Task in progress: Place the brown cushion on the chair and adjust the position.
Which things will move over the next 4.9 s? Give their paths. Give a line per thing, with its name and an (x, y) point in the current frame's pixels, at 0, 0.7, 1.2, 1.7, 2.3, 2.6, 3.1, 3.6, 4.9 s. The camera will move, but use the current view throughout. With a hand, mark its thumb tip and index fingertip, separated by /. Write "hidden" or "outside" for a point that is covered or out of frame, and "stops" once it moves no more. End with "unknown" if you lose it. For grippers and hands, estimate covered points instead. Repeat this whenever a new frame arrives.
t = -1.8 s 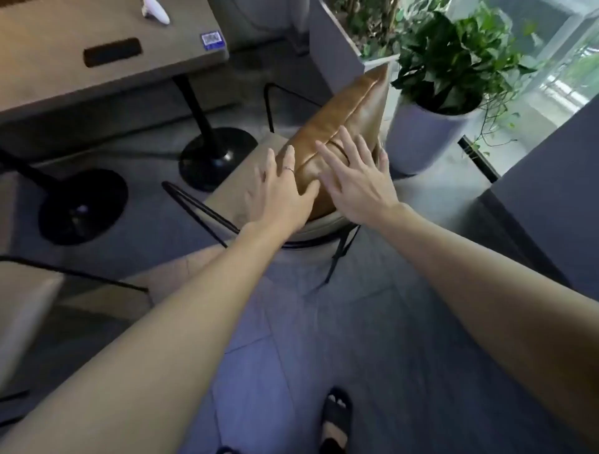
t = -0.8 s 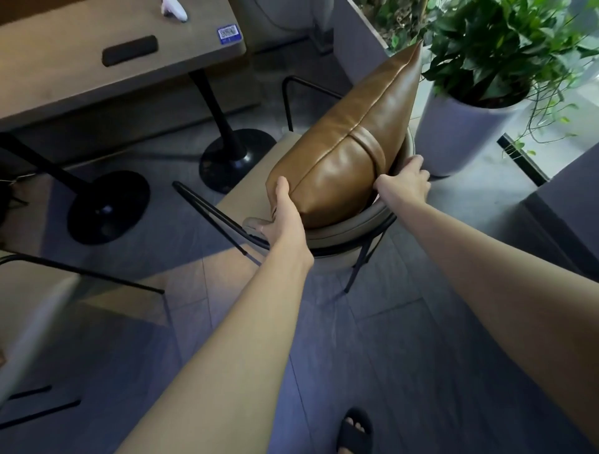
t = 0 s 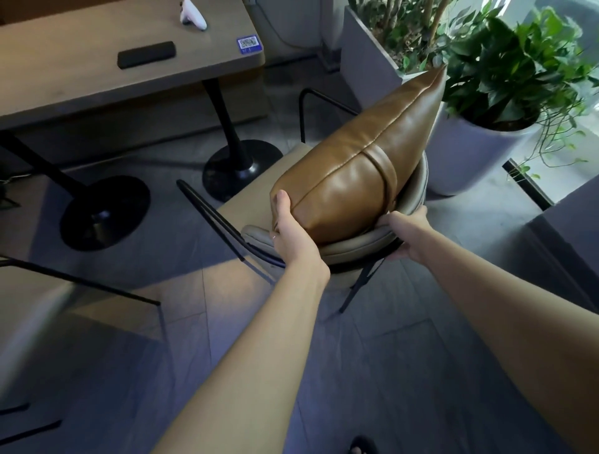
brown leather cushion: (360, 159) (263, 178) (209, 179) (205, 176) (193, 165) (183, 152) (172, 138) (184, 145) (177, 138)
grey padded chair with black metal frame: (328, 248) (221, 254) (165, 252) (188, 247) (195, 227) (185, 208) (182, 189) (201, 198) (223, 191)
left hand: (283, 191)/(283, 217) (169, 187)/(183, 210) (103, 175)/(136, 193) (168, 186)/(165, 236) (160, 172)/(154, 219) (146, 152)/(142, 199) (139, 138)/(137, 178) (153, 149)/(152, 186) (234, 194)/(221, 179)
right hand: (377, 225)/(403, 212) (275, 234)/(323, 224) (217, 230)/(273, 230) (269, 209)/(303, 203) (249, 197)/(287, 190) (238, 184)/(276, 177) (224, 171)/(265, 166) (243, 178)/(280, 162) (242, 163)/(285, 154)

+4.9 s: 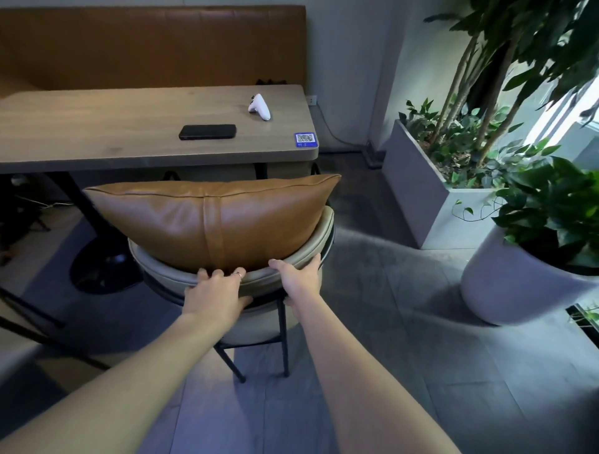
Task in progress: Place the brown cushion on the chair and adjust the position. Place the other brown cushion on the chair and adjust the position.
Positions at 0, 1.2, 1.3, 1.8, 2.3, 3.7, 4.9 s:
grey padded chair with black metal frame: (239, 295) (239, 297) (240, 296) (233, 295) (250, 286) (304, 270) (304, 270)
left hand: (251, 295)/(241, 272) (253, 283)/(231, 281) (257, 279)/(233, 282) (257, 278)/(235, 273) (245, 299)/(233, 272) unknown
right hand: (269, 260)/(320, 255) (262, 269)/(312, 261) (260, 265)/(313, 256) (262, 262)/(313, 255) (263, 275)/(284, 285) unknown

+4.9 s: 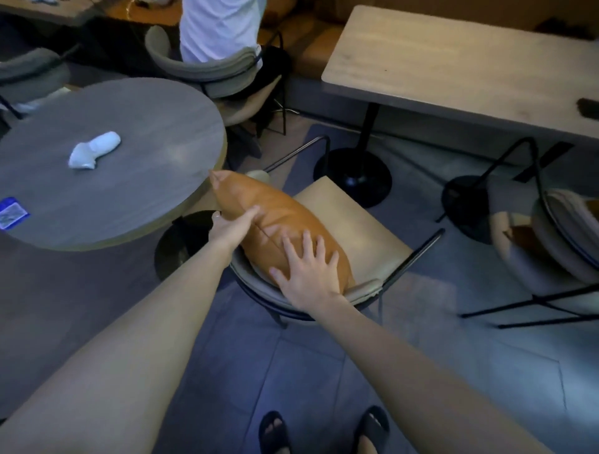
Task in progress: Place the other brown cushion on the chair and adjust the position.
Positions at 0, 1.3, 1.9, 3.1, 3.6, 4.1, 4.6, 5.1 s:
brown leather cushion: (281, 229) (308, 227) (361, 196) (374, 178) (376, 176) (367, 174) stops
grey padded chair with black metal frame: (323, 257) (333, 256) (352, 242) (371, 226) (373, 227) (363, 226) (372, 227) (375, 232)
left hand: (260, 204)/(219, 212) (302, 198)/(259, 216) (345, 177)/(308, 192) (341, 158)/(315, 170) (338, 159)/(311, 167) (341, 160)/(313, 168) (321, 144)/(307, 159) (321, 145)/(313, 157)
right hand: (272, 267)/(286, 235) (371, 259)/(397, 271) (427, 209)/(430, 215) (384, 212)/(411, 218) (385, 210)/(397, 217) (371, 218)/(378, 215) (326, 200)/(328, 190) (319, 220)/(324, 198)

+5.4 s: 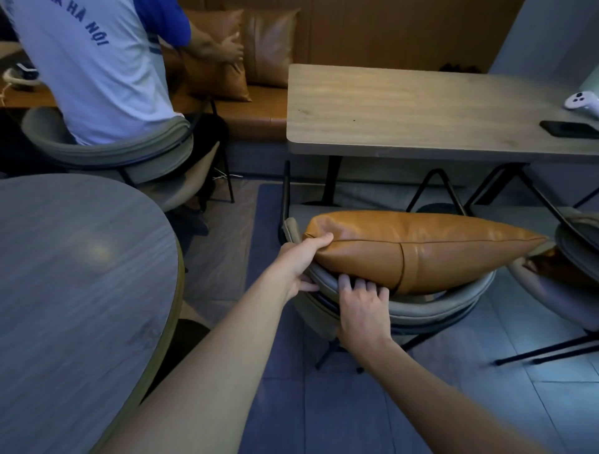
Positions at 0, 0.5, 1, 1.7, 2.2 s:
left hand: (335, 235)/(316, 246) (333, 236)/(317, 243) (334, 237)/(319, 244) (341, 236)/(322, 243) (368, 285)/(325, 261)
right hand: (349, 337)/(348, 300) (348, 330)/(346, 294) (352, 333)/(349, 299) (364, 332)/(358, 297) (355, 316)/(357, 287)

